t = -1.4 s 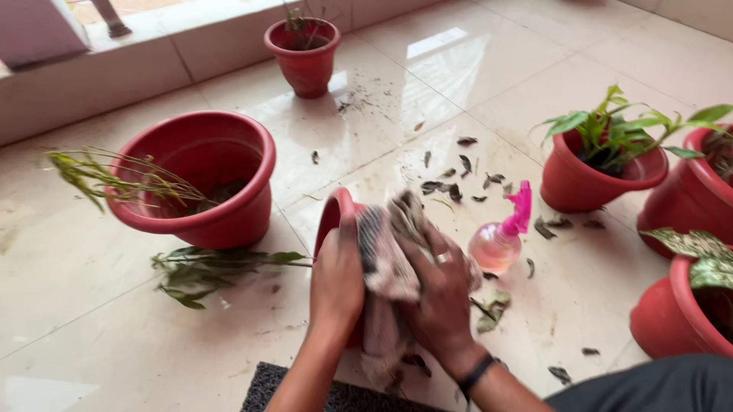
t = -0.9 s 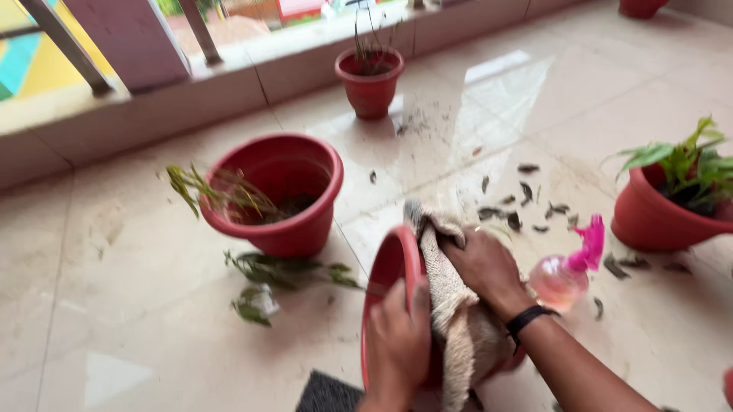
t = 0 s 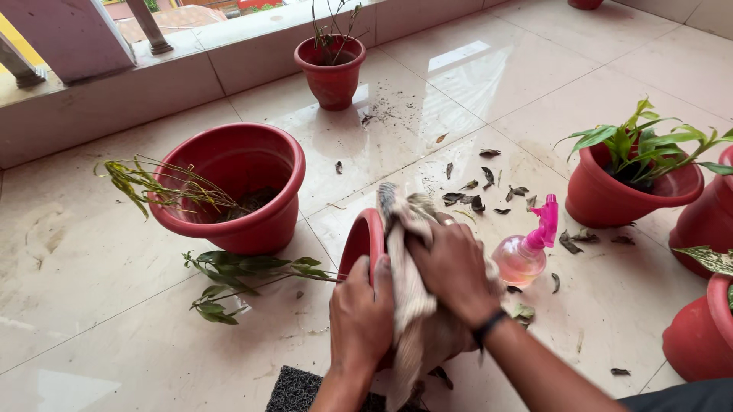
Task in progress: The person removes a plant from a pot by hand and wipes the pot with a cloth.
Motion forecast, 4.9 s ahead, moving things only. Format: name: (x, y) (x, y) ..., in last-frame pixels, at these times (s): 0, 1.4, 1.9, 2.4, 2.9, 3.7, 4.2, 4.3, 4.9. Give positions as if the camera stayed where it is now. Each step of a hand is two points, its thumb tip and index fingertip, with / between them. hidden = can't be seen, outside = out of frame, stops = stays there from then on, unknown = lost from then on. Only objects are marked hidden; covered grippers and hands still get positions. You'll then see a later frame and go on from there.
red plastic pot with leafy plant: (372, 275) (388, 308) (375, 256) (367, 262) (386, 278) (391, 273) (378, 262) (373, 256) (366, 255)
beige knitted cloth: (412, 286) (420, 287) (409, 245) (412, 263) (410, 252) (426, 260) (422, 266) (419, 259) (403, 252)
left hand: (383, 257)/(381, 282) (382, 258)/(386, 290) (377, 268)/(376, 286) (376, 215)/(374, 235) (371, 202)/(371, 226) (378, 252)/(384, 276) (374, 209)/(367, 229) (372, 224)/(367, 243) (375, 243)/(378, 256)
right hand: (408, 240)/(420, 228) (408, 232)/(421, 225) (413, 253)/(428, 216) (410, 272)/(425, 229) (398, 206)/(406, 198) (407, 215)/(419, 222) (415, 288)/(440, 240) (417, 273)/(439, 228) (405, 271)/(414, 224)

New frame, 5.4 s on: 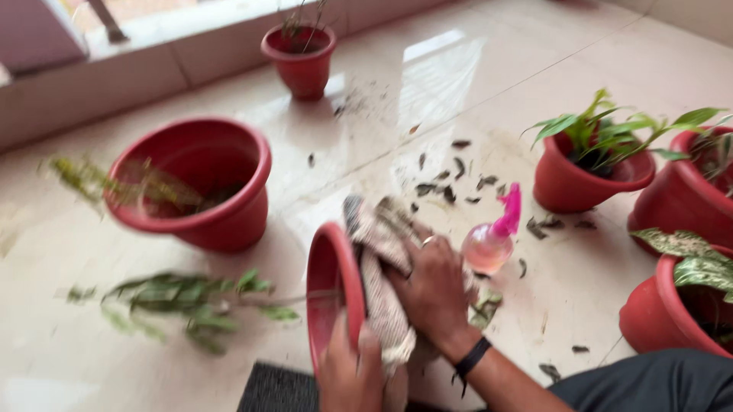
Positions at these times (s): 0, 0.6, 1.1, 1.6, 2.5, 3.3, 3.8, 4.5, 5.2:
red plastic pot with leafy plant: (349, 298) (351, 271) (348, 277) (359, 308) (353, 274) (365, 284) (348, 259) (367, 283) (352, 261)
beige knitted cloth: (384, 269) (382, 253) (393, 281) (398, 288) (398, 276) (390, 259) (386, 248) (400, 245) (388, 243)
left hand: (366, 319)/(360, 304) (356, 279)/(360, 294) (360, 258)/(369, 279) (363, 348)/(365, 341) (368, 294)/(371, 310) (353, 233)/(357, 261) (351, 206)/(350, 232) (352, 232)/(354, 257) (352, 195)/(349, 218)
right hand: (379, 265)/(392, 222) (386, 241)/(396, 208) (390, 294)/(407, 245) (401, 271)/(407, 243) (402, 281)/(407, 235) (376, 208)/(386, 200) (381, 264)/(394, 221) (391, 212)/(382, 212) (391, 238)/(411, 209)

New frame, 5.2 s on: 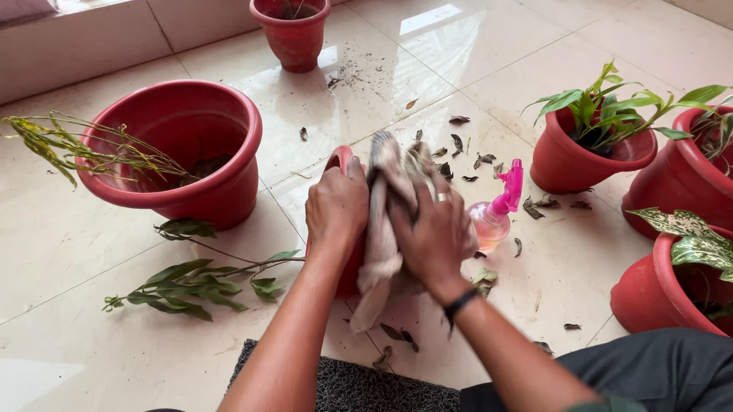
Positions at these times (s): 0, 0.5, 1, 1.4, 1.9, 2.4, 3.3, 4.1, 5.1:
red plastic pot with leafy plant: (349, 229) (369, 246) (340, 238) (353, 268) (351, 240) (343, 242) (348, 244) (361, 253) (354, 246)
beige knitted cloth: (387, 212) (397, 221) (379, 225) (394, 253) (382, 225) (387, 222) (384, 219) (391, 219) (395, 230)
left hand: (352, 160)/(347, 185) (359, 181)/(356, 209) (345, 206)/(352, 233) (358, 184)/(355, 217) (363, 258)/(362, 261) (352, 174)/(347, 195) (353, 171)/(347, 191) (352, 182)/(352, 205) (354, 210)/(357, 234)
right hand: (390, 207)/(412, 178) (389, 181)/(399, 172) (382, 214)/(398, 185) (401, 250)/(411, 215) (389, 194)/(403, 172) (389, 247)/(401, 204) (384, 200)/(395, 176) (372, 165)/(387, 177) (389, 185)/(403, 186)

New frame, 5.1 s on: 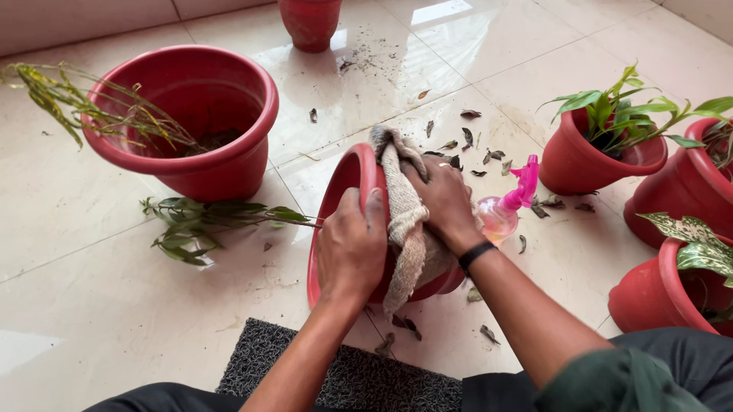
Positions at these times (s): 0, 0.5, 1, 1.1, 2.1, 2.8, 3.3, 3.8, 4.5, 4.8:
red plastic pot with leafy plant: (372, 229) (363, 197) (372, 203) (372, 209) (369, 227) (373, 227) (367, 227) (383, 213) (374, 212) (377, 210)
beige knitted cloth: (407, 217) (420, 182) (423, 193) (420, 199) (428, 212) (419, 219) (412, 221) (424, 206) (419, 205) (418, 200)
left hand: (376, 191)/(375, 216) (386, 218)/(382, 221) (390, 215)/(382, 229) (396, 180)/(385, 205) (402, 204)/(394, 225) (387, 228)/(375, 246) (391, 197)/(379, 228) (382, 213)/(377, 230) (395, 189)/(391, 217) (390, 207)/(390, 229)
right hand: (405, 170)/(417, 173) (415, 215)/(434, 172) (430, 203)/(439, 165) (425, 213)/(437, 173) (425, 186)/(431, 163) (417, 179)/(424, 168) (410, 237)/(435, 199) (435, 157)/(442, 159) (418, 216)/(437, 181) (418, 155)/(429, 149)

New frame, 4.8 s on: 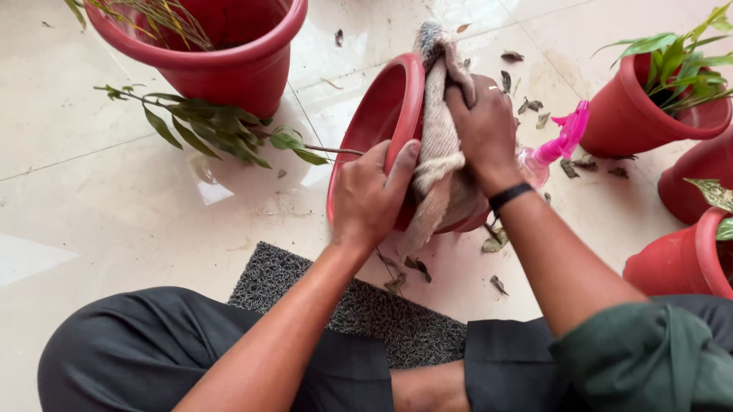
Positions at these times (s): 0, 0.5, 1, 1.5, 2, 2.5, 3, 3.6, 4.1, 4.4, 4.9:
red plastic pot with leafy plant: (399, 143) (391, 143) (394, 153) (391, 149) (389, 140) (390, 136) (389, 155) (388, 166) (383, 167) (397, 153) (387, 171)
beige knitted cloth: (441, 143) (445, 136) (448, 150) (445, 137) (432, 149) (446, 127) (440, 140) (441, 175) (444, 145) (438, 165) (457, 168)
left hand: (415, 140)/(409, 168) (419, 142)/(412, 164) (413, 155)/(407, 178) (411, 167)/(403, 191) (415, 142)/(409, 167) (411, 156)/(400, 172) (431, 140)/(402, 146) (430, 158)/(413, 183) (419, 152)/(407, 176) (418, 169)/(405, 168) (440, 152)/(423, 169)
right hand: (450, 89)/(463, 85) (442, 158)/(466, 118) (455, 99)/(460, 101) (454, 156)/(477, 121) (448, 118)/(463, 92) (441, 159)/(468, 113) (446, 94)/(451, 98) (448, 141)/(456, 116) (444, 170)/(461, 133) (453, 131)/(467, 104) (461, 191)/(481, 156)

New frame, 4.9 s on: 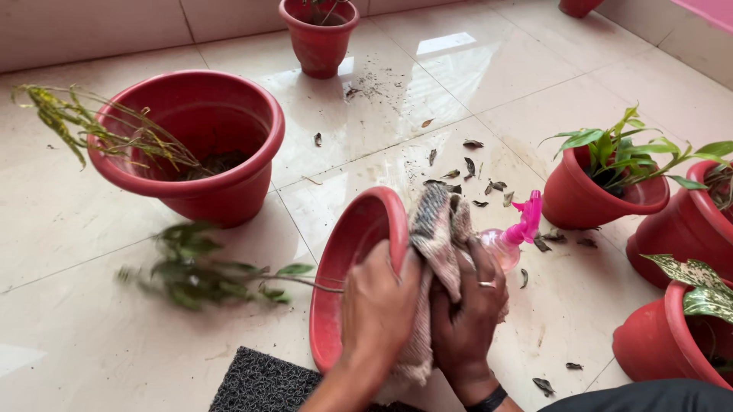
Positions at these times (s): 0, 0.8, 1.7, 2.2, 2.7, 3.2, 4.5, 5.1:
red plastic pot with leafy plant: (366, 269) (357, 255) (366, 285) (364, 259) (351, 261) (340, 278) (350, 285) (343, 260)
beige knitted cloth: (433, 257) (421, 242) (418, 269) (411, 255) (403, 250) (405, 268) (401, 269) (393, 261)
left hand: (411, 250)/(400, 263) (393, 244)/(378, 255) (398, 240)/(389, 261) (383, 204)/(378, 237) (380, 261)/(374, 265) (376, 234)/(374, 248) (376, 225)/(374, 253) (371, 246)/(367, 261)
right hand: (440, 279)/(452, 245) (417, 272)/(431, 232) (422, 225)/(415, 209) (414, 277)/(434, 236) (406, 214)/(413, 197) (414, 283)/(430, 242) (411, 274)/(426, 238) (396, 227)/(404, 213)

